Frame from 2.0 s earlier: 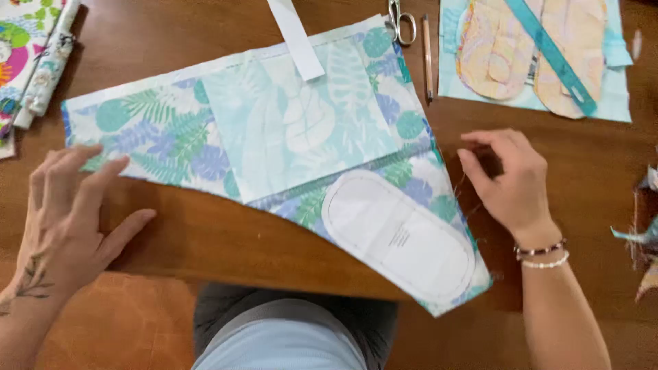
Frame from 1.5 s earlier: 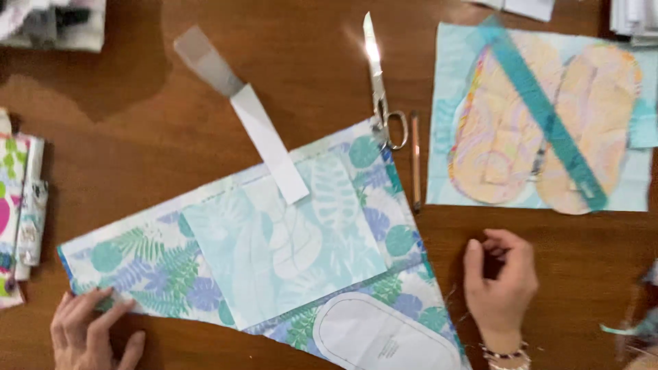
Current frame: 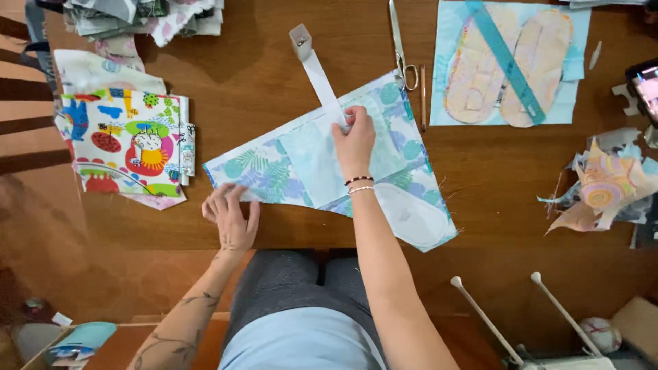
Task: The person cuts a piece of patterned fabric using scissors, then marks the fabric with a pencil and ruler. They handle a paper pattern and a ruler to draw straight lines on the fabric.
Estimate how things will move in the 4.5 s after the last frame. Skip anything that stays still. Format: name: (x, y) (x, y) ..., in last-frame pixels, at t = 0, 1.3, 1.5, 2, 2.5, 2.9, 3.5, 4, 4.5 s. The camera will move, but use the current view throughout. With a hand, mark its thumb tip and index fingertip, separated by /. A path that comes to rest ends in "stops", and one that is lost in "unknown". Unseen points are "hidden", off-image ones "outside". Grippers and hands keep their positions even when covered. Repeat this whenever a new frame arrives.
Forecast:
white paper strip: (321, 86) (361, 36) stops
right hand: (336, 126)/(350, 113) (373, 183)/(373, 178) (348, 187)/(353, 180) (330, 187)/(349, 169) (329, 187)/(349, 169) (328, 187)/(350, 168) (329, 187)/(350, 168) (339, 179)/(352, 162) (336, 177)/(352, 152)

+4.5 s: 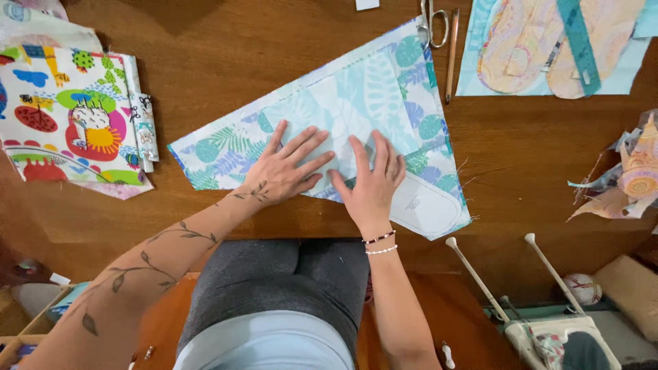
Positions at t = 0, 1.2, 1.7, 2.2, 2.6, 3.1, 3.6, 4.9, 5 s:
pale aqua fabric rectangle: (341, 115) (341, 115) (341, 115) (341, 115) (341, 115) (341, 115) (341, 115) (351, 127) (349, 127)
metal scissors: (431, 13) (431, 13) (431, 13) (431, 13) (431, 13) (431, 13) outside (416, 110) (413, 113)
left hand: (323, 174)/(336, 152) (324, 187)/(333, 154) (325, 187)/(337, 154) (330, 182)/(336, 154) (360, 132)/(357, 120) (371, 88)/(373, 71) (375, 75)/(370, 60) (389, 83)/(389, 81) (389, 84)/(389, 82)
right hand: (332, 167)/(352, 138) (317, 147)/(321, 103) (344, 122)/(358, 76) (386, 109)/(410, 83) (385, 112)/(409, 87) (404, 87)/(418, 75) (428, 31)/(436, 25) (396, 168)/(429, 129) (392, 169)/(426, 135)

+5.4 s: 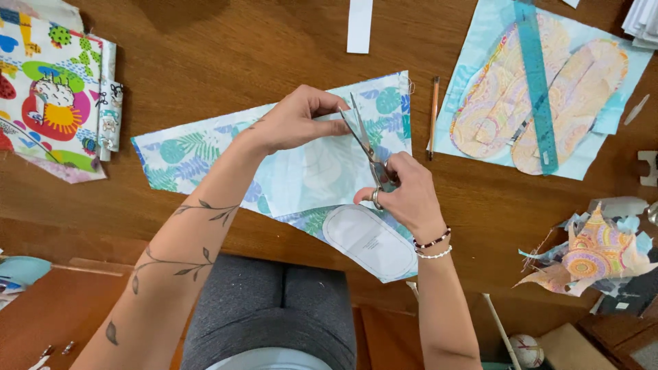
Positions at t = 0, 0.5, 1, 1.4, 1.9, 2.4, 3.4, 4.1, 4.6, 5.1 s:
metal scissors: (373, 157) (371, 158) (378, 151) (426, 110) (350, 54) (578, 209) (485, 133) (478, 133) stops
left hand: (357, 127)/(357, 128) (353, 124)/(349, 127) (349, 124)/(349, 124) (355, 132)/(357, 127) (330, 140)/(336, 110) (302, 152)/(301, 126) (240, 180)/(237, 162) (249, 175)/(239, 158) (251, 164)/(248, 162) (249, 164)/(248, 163)
right hand: (350, 195)/(388, 181) (352, 187)/(387, 187) (358, 181)/(391, 187) (382, 125)/(391, 139) (354, 89)/(365, 99) (535, 220)/(540, 222) (470, 161)/(486, 160) (367, 157)/(379, 150) stops

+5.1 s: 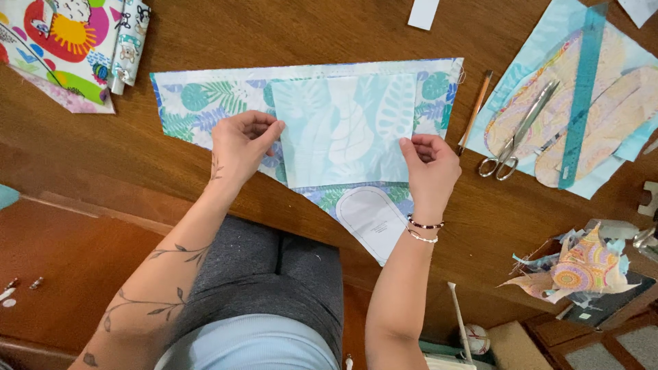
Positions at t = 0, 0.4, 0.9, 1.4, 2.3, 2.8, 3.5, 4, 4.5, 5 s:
left hand: (280, 127)/(278, 126) (284, 129)/(277, 126) (282, 129)/(275, 124) (283, 128)/(274, 125) (294, 137)/(294, 134) (353, 160)/(363, 131) (362, 169)/(378, 123) (364, 170)/(380, 123) (356, 158)/(367, 113) (353, 160)/(367, 111)
right hand: (403, 142)/(410, 140) (403, 144)/(413, 140) (402, 146)/(412, 143) (401, 146)/(411, 143) (402, 145)/(412, 143) (401, 145)/(412, 143) (474, 155)/(483, 154) (459, 149)/(466, 146) (330, 128)/(369, 98) (328, 125)/(380, 96)

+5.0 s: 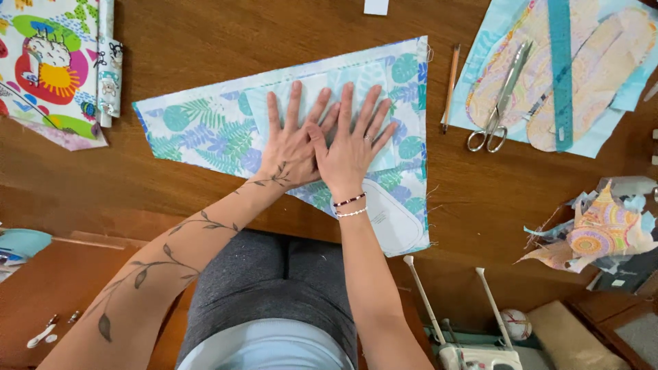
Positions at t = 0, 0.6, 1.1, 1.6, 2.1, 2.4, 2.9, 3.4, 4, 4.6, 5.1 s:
orange pencil: (450, 87) (450, 87) (450, 87) (450, 87) (450, 87) (450, 87) (449, 83) (434, 140) (418, 202) stops
left hand: (337, 154)/(340, 104) (337, 168)/(335, 105) (281, 173)/(264, 138) (300, 202)/(302, 182) (324, 211)/(331, 201) (316, 212)/(318, 204) (343, 209)/(349, 203) (379, 175)/(384, 173) (385, 176)/(399, 169) stops
right hand: (306, 124)/(349, 87) (313, 119)/(351, 88) (474, 163)/(482, 158) (475, 179)/(479, 174) (476, 199)/(477, 194) (459, 183)/(459, 177) (429, 109)/(469, 88) (449, 152)/(459, 145) (402, 176)/(406, 178) stops

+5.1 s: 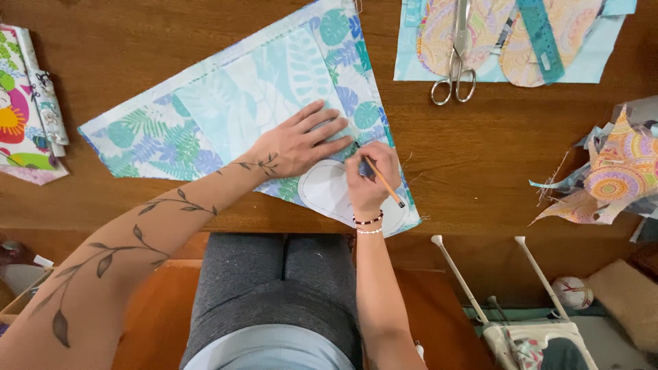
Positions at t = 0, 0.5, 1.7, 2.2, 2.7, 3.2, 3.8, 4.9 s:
orange pencil: (380, 176) (380, 176) (354, 46) (339, 43) (340, 48) (337, 49) (337, 59) (334, 58)
left hand: (335, 152)/(353, 139) (335, 152)/(354, 139) (304, 81)/(310, 57) (303, 78)/(304, 60) (303, 76)/(301, 61) (308, 75)/(305, 57) (311, 76)/(305, 60) (288, 80)/(293, 76)
right hand: (362, 149)/(361, 152) (361, 148)/(360, 152) (317, 31)/(329, 30) (309, 24)/(313, 27) (310, 29)/(313, 29) (312, 27)/(313, 26) (317, 26)/(318, 28) (309, 29)/(309, 30)

